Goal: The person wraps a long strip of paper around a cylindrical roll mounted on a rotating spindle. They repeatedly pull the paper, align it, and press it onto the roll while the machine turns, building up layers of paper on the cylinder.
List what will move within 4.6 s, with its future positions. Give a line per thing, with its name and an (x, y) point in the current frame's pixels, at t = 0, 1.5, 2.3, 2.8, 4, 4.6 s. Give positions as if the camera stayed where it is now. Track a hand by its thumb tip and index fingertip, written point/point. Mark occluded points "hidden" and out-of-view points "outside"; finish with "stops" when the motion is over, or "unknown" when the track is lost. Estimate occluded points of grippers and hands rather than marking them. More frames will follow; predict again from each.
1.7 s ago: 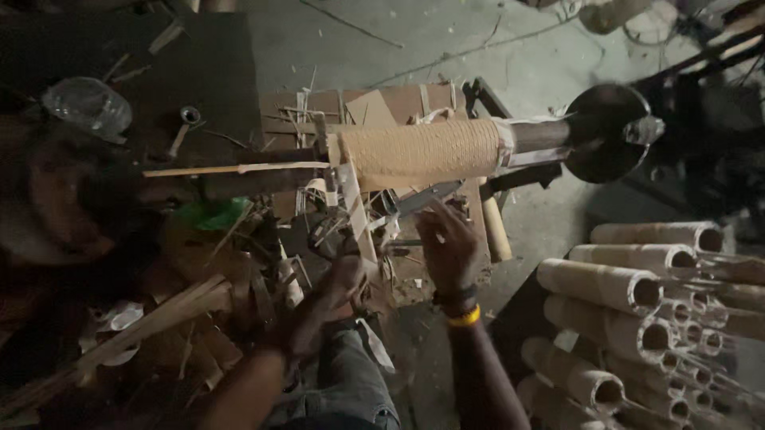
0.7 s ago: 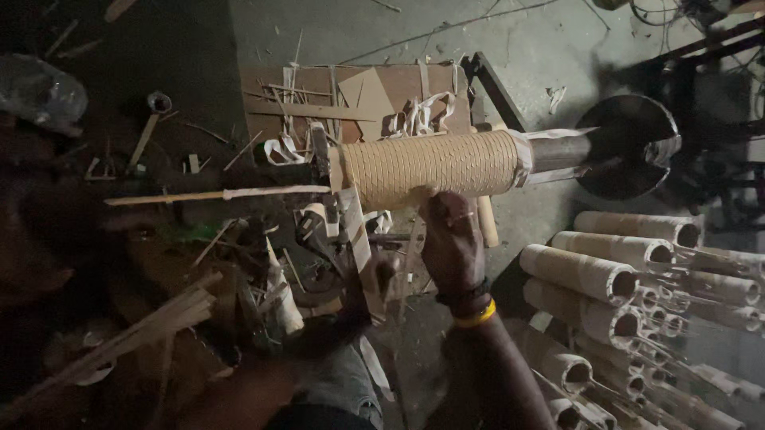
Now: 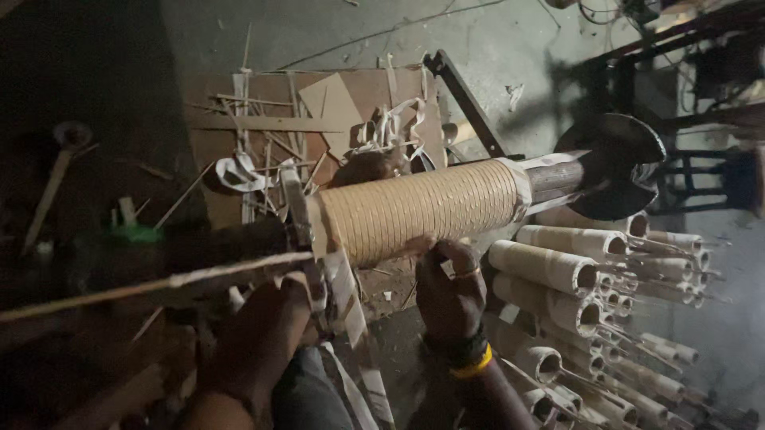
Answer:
black-handled scissors: hidden hidden hidden (305, 314) outside outside
thin brown cardboard strip: hidden (491, 298) hidden hidden outside outside
left hand: (304, 294)/(305, 303) (453, 248)/(452, 240) (320, 204)/(318, 205) (182, 250)/(180, 246) outside outside
right hand: (425, 258)/(431, 245) (456, 281)/(466, 276) (414, 286)/(417, 274) unknown

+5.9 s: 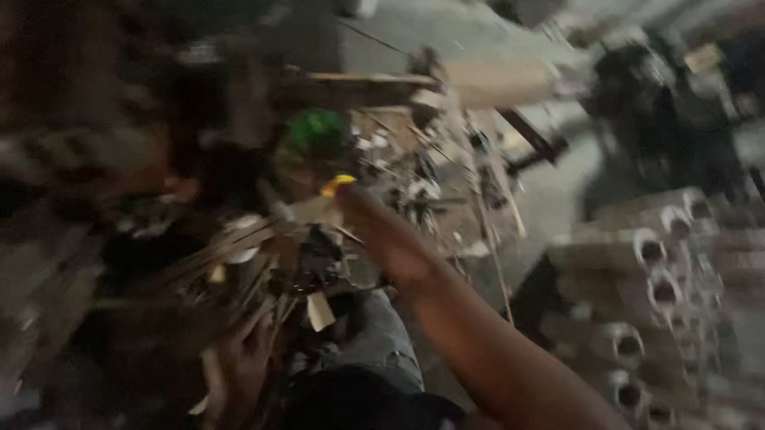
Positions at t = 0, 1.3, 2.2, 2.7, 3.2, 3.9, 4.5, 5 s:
white cloth tape: hidden hidden (438, 272) (438, 254) (433, 254) (507, 264) (412, 268) (438, 224)
thin brown cardboard strip: hidden (392, 238) hidden hidden hidden (479, 309) (443, 227) (478, 251)
left hand: (261, 314)/(262, 300) (376, 283)/(386, 270) (429, 310)/(433, 298) (431, 311)/(445, 282) (426, 257)/(429, 258) (598, 381)/(602, 368) (437, 245)/(441, 236) (446, 251)/(451, 253)
right hand: (300, 152)/(310, 133) (410, 262)/(408, 254) (464, 287)/(459, 285) (489, 280)/(489, 273) (501, 250)/(493, 236) (488, 254)/(490, 241) (415, 306)/(410, 314) (498, 265)/(493, 260)

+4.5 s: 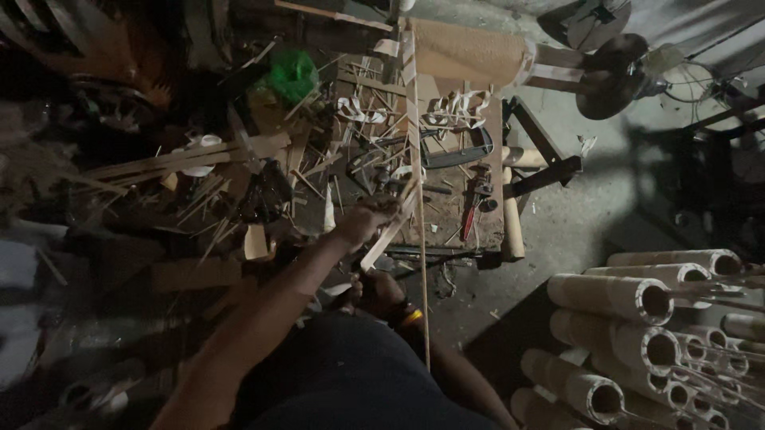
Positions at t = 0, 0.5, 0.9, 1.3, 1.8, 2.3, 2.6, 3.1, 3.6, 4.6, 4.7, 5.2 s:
white cloth tape: (382, 242) (410, 202) (411, 196) (404, 195) (412, 192) (418, 198) (422, 211) (359, 263) (352, 264) (460, 207) (466, 206) (453, 208)
thin brown cardboard strip: (404, 195) (423, 215) (443, 237) (472, 268) (411, 254) (417, 253) (433, 197) (439, 199) (436, 200) (444, 288) (444, 292) (434, 290)
left hand: (394, 210)/(402, 204) (394, 212)/(402, 217) (390, 224)/(395, 213) (390, 203)/(388, 188) (412, 202)/(406, 203) (420, 213)/(416, 203) (429, 224)/(421, 214) (432, 239)/(425, 222) (431, 234)/(417, 205) (472, 220)/(477, 227) (474, 224)/(479, 231) (445, 199)/(445, 205)
right hand: (363, 268)/(355, 273) (443, 238)/(442, 233) (426, 200)/(423, 195) (534, 221)/(528, 221) (422, 220)/(424, 215) (427, 212)/(427, 209) (443, 213)/(446, 204) (452, 215)/(459, 206) (453, 215)/(456, 207) (445, 216)/(439, 213) (447, 219)/(440, 220) (432, 222)/(430, 217)

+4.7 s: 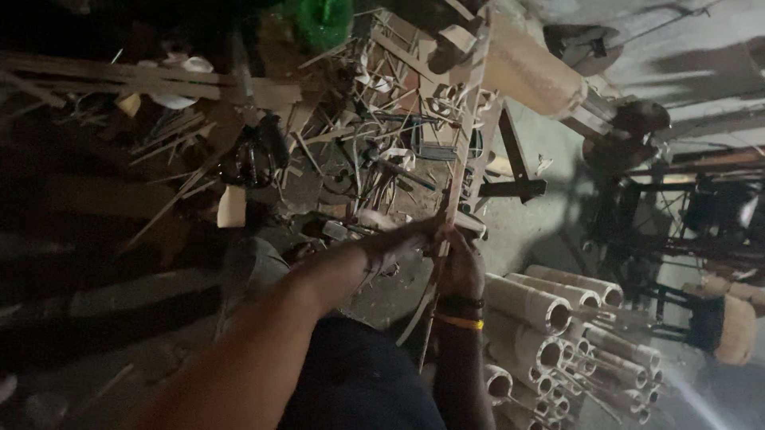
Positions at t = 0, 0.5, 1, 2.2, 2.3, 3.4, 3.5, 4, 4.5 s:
white cloth tape: (469, 222) (456, 221) (452, 218) (468, 217) (466, 222) (382, 270) (364, 276) (401, 225) (413, 226)
thin brown cardboard strip: (424, 301) (415, 297) (404, 304) (417, 253) (416, 256) (422, 266) (420, 264) (422, 281) (429, 266)
left hand: (469, 241)/(468, 247) (446, 206)/(441, 211) (434, 196)/(428, 203) (434, 184)/(429, 192) (434, 185)/(426, 195) (442, 206)/(433, 194) (437, 205)/(432, 196) (418, 203)/(429, 194) (411, 224)/(413, 225)
right hand: (450, 233)/(442, 232) (437, 234)/(435, 228) (440, 222)/(433, 212) (494, 241)/(485, 231) (490, 248)/(481, 240) (304, 344)/(300, 330) (292, 376)/(288, 358) (443, 249)/(433, 243) (438, 250)/(430, 241)

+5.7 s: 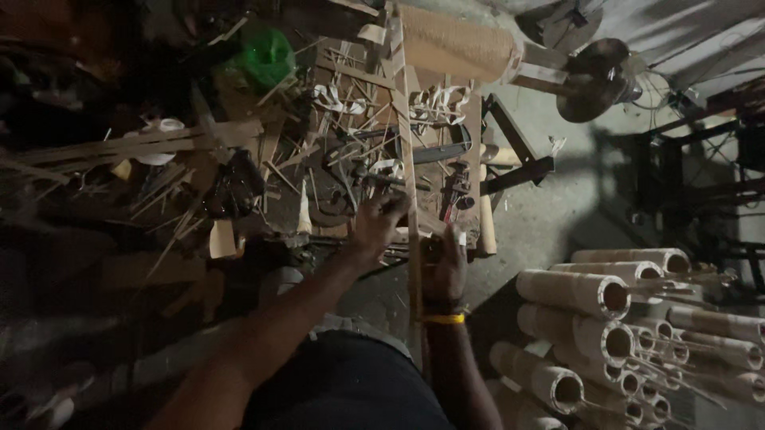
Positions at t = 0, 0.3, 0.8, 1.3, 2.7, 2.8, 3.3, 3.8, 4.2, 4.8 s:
white cloth tape: (436, 226) (439, 227) (410, 318) (317, 312) (431, 256) (432, 257) (394, 300) (399, 321) (401, 268) (339, 292)
thin brown cardboard strip: (415, 272) (416, 277) (416, 270) (413, 298) (415, 308) (418, 301) (418, 306) (417, 295) (416, 303) (410, 297)
left hand: (404, 204)/(406, 201) (407, 204)/(408, 207) (416, 224)/(401, 245) (392, 255)/(395, 257) (415, 245)/(407, 242) (418, 248)/(414, 244) (412, 259)/(413, 243) (404, 252)/(406, 247) (385, 248)/(390, 253) (271, 337)/(281, 340)
right hand: (452, 230)/(442, 237) (459, 250)/(453, 241) (390, 344)/(389, 327) (320, 395)/(304, 374) (437, 266)/(441, 262) (440, 272)/(445, 268) (418, 287)/(424, 286) (410, 309)/(415, 306) (427, 274)/(425, 275) (413, 254)/(402, 257)

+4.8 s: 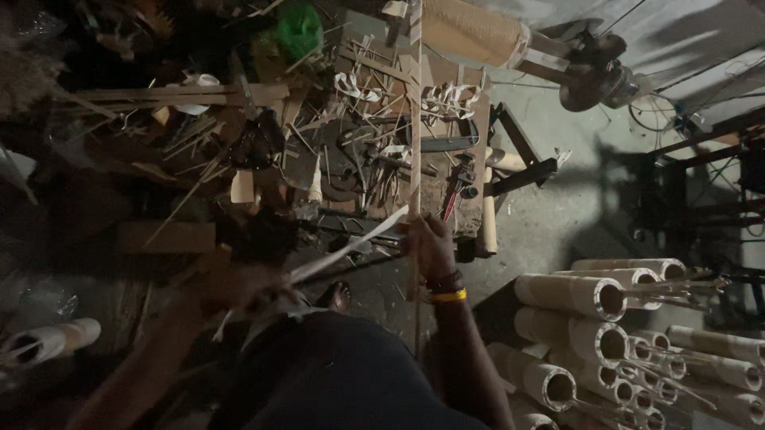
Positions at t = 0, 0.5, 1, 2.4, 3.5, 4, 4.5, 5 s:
white cloth tape: (347, 248) (387, 221) (356, 236) (449, 261) (393, 245) (389, 247) (390, 248) (434, 280)
left hand: (281, 279)/(289, 289) (402, 205)/(400, 201) (384, 221)/(381, 218) (503, 344)/(495, 336) (404, 220)/(405, 223) (405, 223)/(398, 224) (389, 269)/(376, 274) (477, 358)/(472, 348)
right hand: (418, 217)/(408, 219) (414, 213)/(405, 218) (410, 211)/(404, 210) (410, 218)/(393, 222) (397, 249)/(381, 257) (411, 260)/(400, 259) (405, 261)/(402, 249) (410, 270)/(405, 254)

